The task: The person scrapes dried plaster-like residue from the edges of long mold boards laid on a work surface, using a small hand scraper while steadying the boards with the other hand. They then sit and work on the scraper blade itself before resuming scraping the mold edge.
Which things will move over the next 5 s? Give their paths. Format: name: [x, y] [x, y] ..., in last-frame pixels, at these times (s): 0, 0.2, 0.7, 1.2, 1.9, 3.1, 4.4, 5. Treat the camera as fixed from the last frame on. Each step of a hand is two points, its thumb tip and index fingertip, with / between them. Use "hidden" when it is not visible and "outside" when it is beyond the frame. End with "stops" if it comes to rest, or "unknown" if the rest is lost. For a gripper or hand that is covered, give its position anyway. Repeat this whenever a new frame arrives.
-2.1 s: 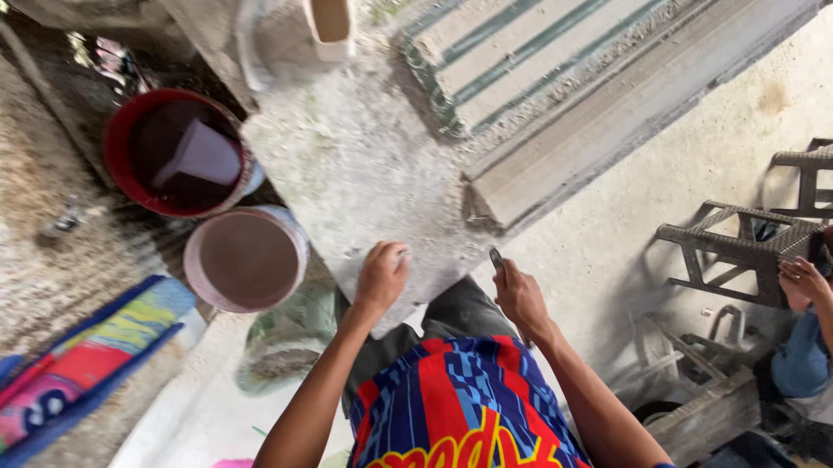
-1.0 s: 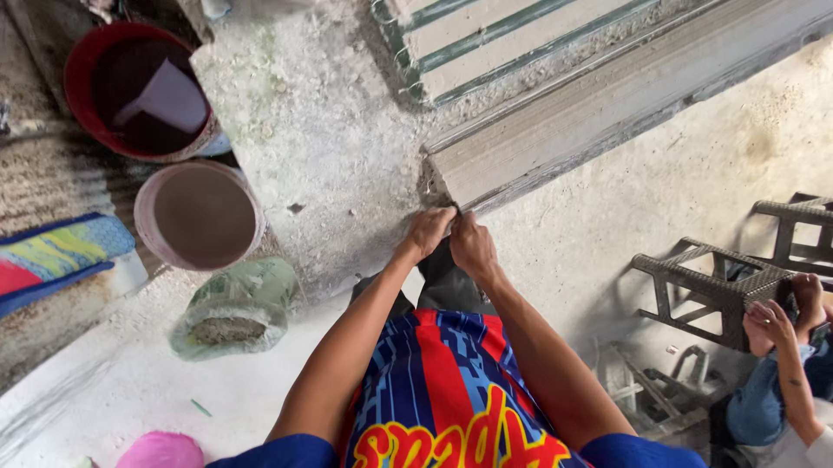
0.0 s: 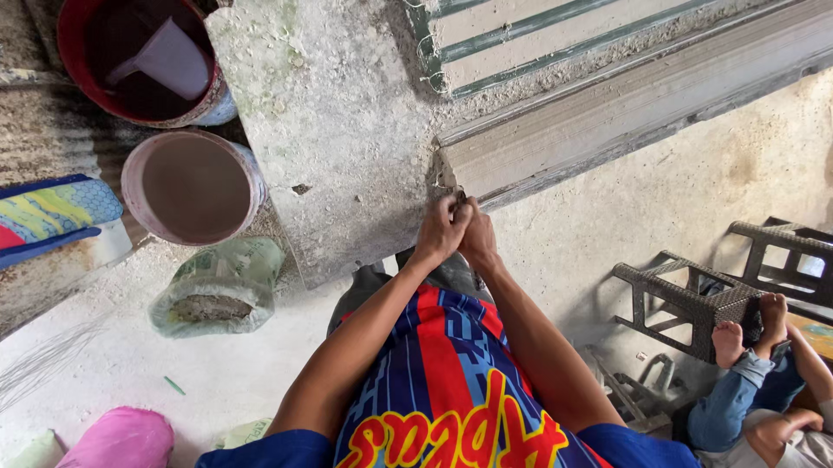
small metal hand scraper: [469, 234] [466, 225] [471, 234] [476, 232] [472, 226] [472, 227] [474, 210] [473, 201]
left hand: [471, 204]/[455, 195] [451, 192]/[446, 172] [453, 196]/[452, 192] [439, 195]/[450, 185] [457, 162]/[457, 166] [445, 195]/[449, 184] [450, 179]/[456, 172] [441, 164]/[439, 161]
right hand: [444, 214]/[453, 206] [452, 213]/[457, 206] [458, 192]/[463, 199] [467, 213]/[470, 216] [455, 193]/[459, 204] [454, 183]/[461, 194] [453, 175]/[458, 187] [446, 165]/[453, 168]

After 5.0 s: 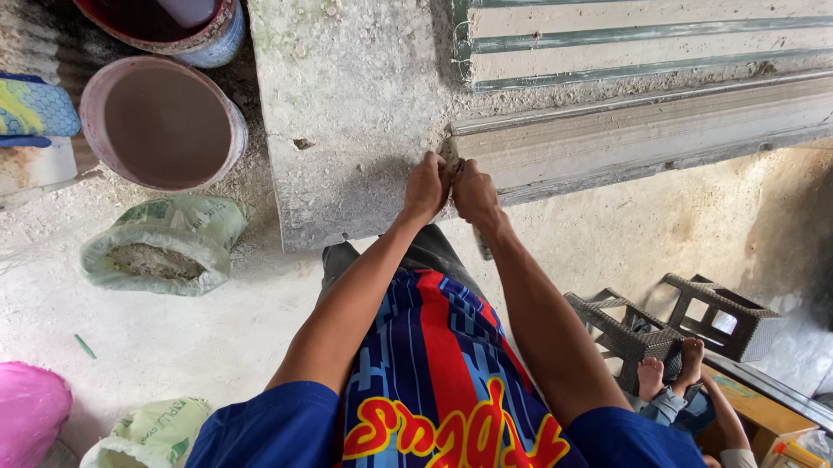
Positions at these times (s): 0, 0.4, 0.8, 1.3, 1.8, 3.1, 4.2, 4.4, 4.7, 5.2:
left hand: [448, 166]/[444, 163] [451, 171]/[446, 169] [453, 167]/[447, 172] [452, 165]/[447, 170] [457, 168]/[448, 174] [456, 180]/[446, 189] [474, 171]/[456, 163] [473, 175]/[463, 163] [481, 170]/[467, 163] [449, 136]/[450, 142]
right hand: [454, 167]/[459, 172] [476, 173]/[472, 175] [454, 170]/[459, 186] [455, 168]/[458, 181] [471, 161]/[474, 177] [459, 182]/[462, 187] [457, 187]/[467, 184] [454, 178]/[467, 170] [446, 173]/[450, 175] [455, 161]/[464, 171]

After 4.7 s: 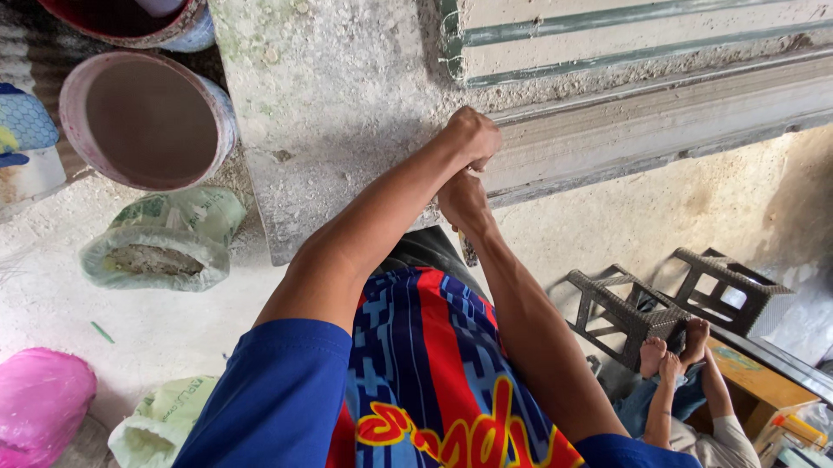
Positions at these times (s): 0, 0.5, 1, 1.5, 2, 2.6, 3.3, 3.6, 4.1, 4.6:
small metal hand scraper: [465, 218] [461, 205] [466, 186] [443, 192] [487, 177] [448, 222] [442, 209] [436, 202] stops
left hand: [477, 165]/[463, 158] [443, 131]/[445, 137] [436, 144]/[439, 145] [422, 137]/[432, 129] [447, 174]/[433, 120] [423, 152]/[444, 122] [435, 154]/[437, 144] [436, 157]/[441, 152] stops
right hand: [439, 172]/[445, 172] [449, 159]/[459, 168] [439, 191]/[440, 180] [433, 156]/[444, 159] [471, 144]/[473, 148] [440, 204]/[442, 193] [442, 178]/[441, 192] [434, 167]/[435, 182] stops

